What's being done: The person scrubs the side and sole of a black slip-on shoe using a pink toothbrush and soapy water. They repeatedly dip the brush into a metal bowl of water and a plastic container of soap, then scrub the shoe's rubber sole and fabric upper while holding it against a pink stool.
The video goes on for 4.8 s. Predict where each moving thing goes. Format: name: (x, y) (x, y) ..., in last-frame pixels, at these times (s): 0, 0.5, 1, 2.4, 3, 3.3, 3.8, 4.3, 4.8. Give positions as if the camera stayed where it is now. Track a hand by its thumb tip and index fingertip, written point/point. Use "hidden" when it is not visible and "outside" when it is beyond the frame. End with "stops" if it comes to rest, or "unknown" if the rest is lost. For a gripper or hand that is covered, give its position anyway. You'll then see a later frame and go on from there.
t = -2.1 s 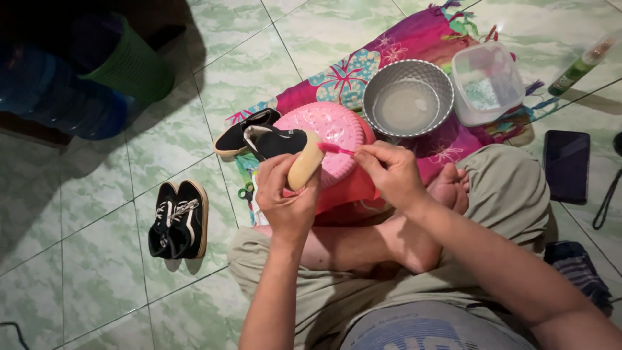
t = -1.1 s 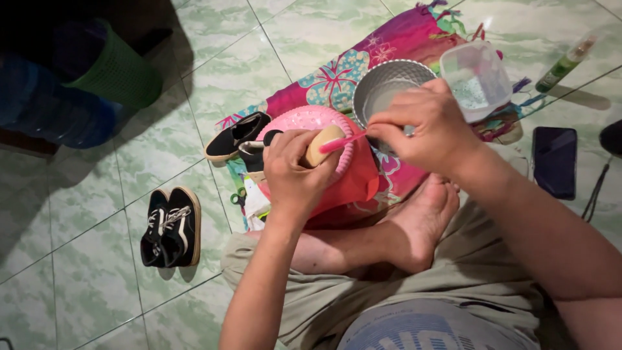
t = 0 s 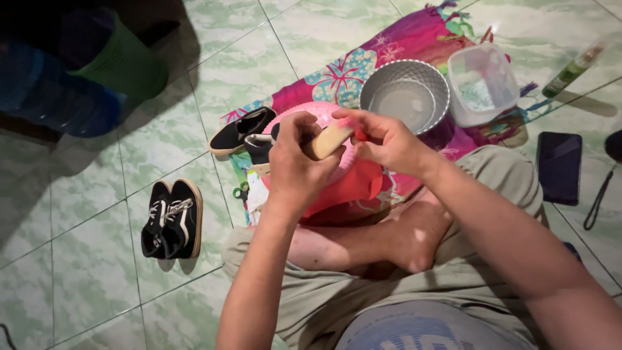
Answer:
black slip-on shoe with yellow sole: (299, 146) (292, 145) (289, 166) (287, 152) stops
pink toothbrush: (358, 133) (355, 116) (363, 143) (322, 166) (306, 168) (302, 172) (312, 157) (319, 166) (321, 166)
left hand: (338, 151)/(311, 121) (313, 152)/(300, 141) (323, 170)/(303, 163) (296, 174)/(291, 161) stops
right hand: (349, 147)/(334, 108) (345, 141)/(342, 118) (369, 146)/(366, 140) (343, 172)/(327, 167) (314, 181)/(308, 154) (304, 182)/(297, 179) (312, 167)/(306, 163) (324, 177)/(319, 169) (330, 175)/(320, 167)

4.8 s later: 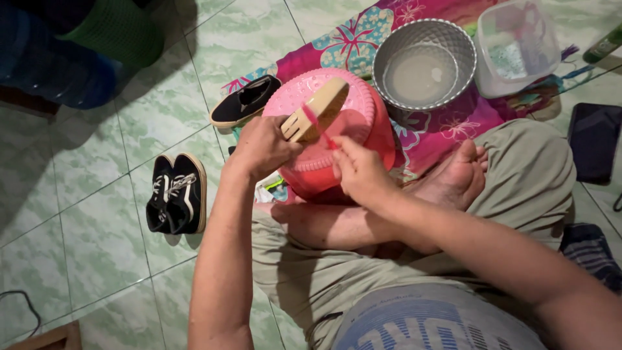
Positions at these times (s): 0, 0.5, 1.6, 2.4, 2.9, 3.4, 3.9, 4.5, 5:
black slip-on shoe with yellow sole: (294, 124) (292, 122) (296, 135) (298, 131) (298, 136) (298, 135) (299, 129) (297, 125) (293, 126)
pink toothbrush: (328, 142) (327, 151) (368, 99) (381, 116) (380, 122) (373, 126) (357, 131) (371, 115) (326, 135)
left hand: (298, 149)/(296, 133) (300, 148)/(295, 133) (304, 155)/(297, 138) (306, 156)/(304, 112) (310, 157)/(311, 140) (310, 155)/(307, 138) (312, 149)/(306, 136) (313, 150)/(302, 119) (303, 150)/(291, 134)
right hand: (338, 152)/(327, 142) (340, 159)/(331, 135) (387, 112)/(369, 98) (391, 124)/(381, 114) (388, 131)/(379, 119) (378, 134)/(372, 125) (367, 140)/(359, 127) (377, 126)/(373, 114) (348, 149)/(329, 132)

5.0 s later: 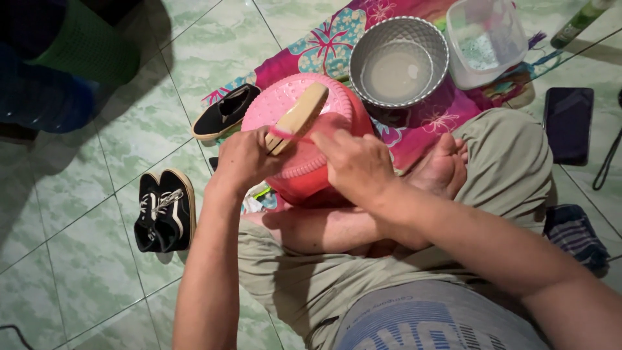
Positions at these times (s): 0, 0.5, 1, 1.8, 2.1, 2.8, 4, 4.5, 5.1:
pink toothbrush: (309, 141) (330, 117) (362, 100) (314, 153) (310, 159) (297, 146) (328, 140) (312, 140) (358, 98)
left hand: (288, 157)/(275, 142) (289, 156)/(279, 142) (287, 160)/(281, 142) (277, 156)/(277, 140) (275, 154)/(275, 139) (274, 155)/(276, 135) (281, 159)/(280, 138) (293, 157)/(282, 141) (288, 158)/(280, 143)
right hand: (333, 153)/(312, 137) (350, 132)/(339, 124) (369, 103)/(363, 103) (323, 162)/(311, 147) (313, 169)/(314, 161) (290, 151)/(291, 163) (331, 151)/(328, 151) (338, 155)/(310, 142) (368, 107)/(354, 101)

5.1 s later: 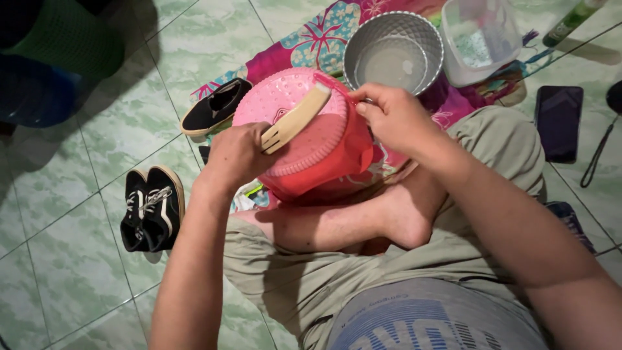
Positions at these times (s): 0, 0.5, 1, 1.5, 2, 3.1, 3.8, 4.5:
pink toothbrush: (350, 95) (348, 116) (340, 98) (353, 95) (336, 109) (329, 127) (342, 117) (359, 173)
left hand: (279, 157)/(270, 141) (276, 155)/(270, 137) (273, 154)/(268, 135) (272, 155)/(268, 137) (273, 153)/(269, 133) (276, 148)/(275, 144) (276, 157)/(272, 146) (293, 128)/(274, 96)
right hand: (360, 105)/(346, 98) (353, 118)/(346, 112) (349, 111)/(336, 100) (356, 105)/(346, 97) (345, 123)/(337, 108) (351, 148)/(328, 128) (351, 129)/(337, 112) (369, 187)/(352, 166)

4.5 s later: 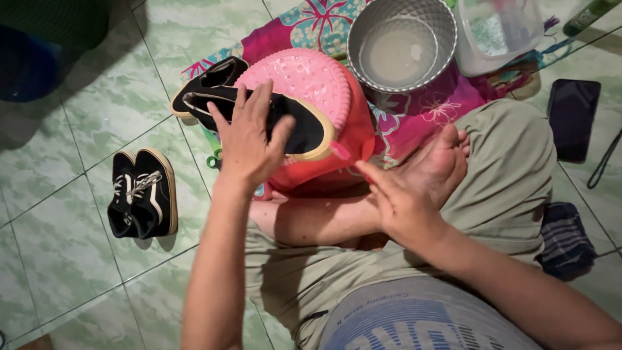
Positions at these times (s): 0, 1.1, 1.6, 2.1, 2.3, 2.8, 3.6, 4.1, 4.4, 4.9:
pink toothbrush: (363, 171) (330, 110) (329, 106) (340, 112) (355, 138) (351, 141) (347, 133) (327, 151) (314, 154) (322, 148)
left hand: (293, 119)/(272, 81) (279, 135)/(259, 89) (276, 138)/(262, 102) (274, 138)/(267, 105) (274, 138)/(270, 106) (274, 137)/(270, 107) (270, 123)/(262, 104) (243, 105)/(235, 92) (239, 102)/(229, 87) (244, 100)/(236, 84)
right hand: (372, 186)/(356, 163) (351, 118)/(319, 107) (352, 115)/(322, 106) (360, 123)/(335, 111) (387, 152)/(359, 139) (372, 160)/(346, 141) (364, 152)/(342, 134) (352, 174)/(321, 152) (342, 175)/(306, 152) (348, 156)/(314, 150)

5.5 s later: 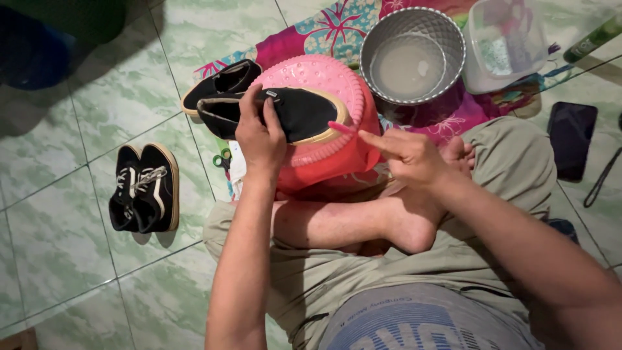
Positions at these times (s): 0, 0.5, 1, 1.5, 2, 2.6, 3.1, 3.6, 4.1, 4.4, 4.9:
black slip-on shoe with yellow sole: (276, 115) (268, 119) (265, 111) (281, 93) (286, 88) (291, 80) (292, 82) (297, 79) (299, 80) (299, 78) hidden
pink toothbrush: (364, 135) (371, 140) (371, 143) (378, 147) (388, 131) (497, 81) (508, 38) (513, 52) (520, 51) (514, 64) (514, 64)
left hand: (267, 100)/(258, 83) (228, 130)/(185, 127) (253, 150)/(212, 126) (227, 117)/(256, 133) (259, 119)/(234, 109) (260, 111)/(243, 106) (264, 114)/(249, 109) (268, 114)/(252, 110) (272, 112)/(256, 108) (274, 112)/(256, 107) unknown
right hand: (386, 149)/(359, 135) (379, 155)/(373, 135) (380, 152)/(370, 131) (388, 148)/(376, 143) (398, 150)/(391, 127) (503, 111)/(506, 92) (521, 37)/(514, 43) (532, 38)/(523, 40) (537, 35)/(547, 41) (557, 40)/(560, 54) (544, 146)/(609, 145)

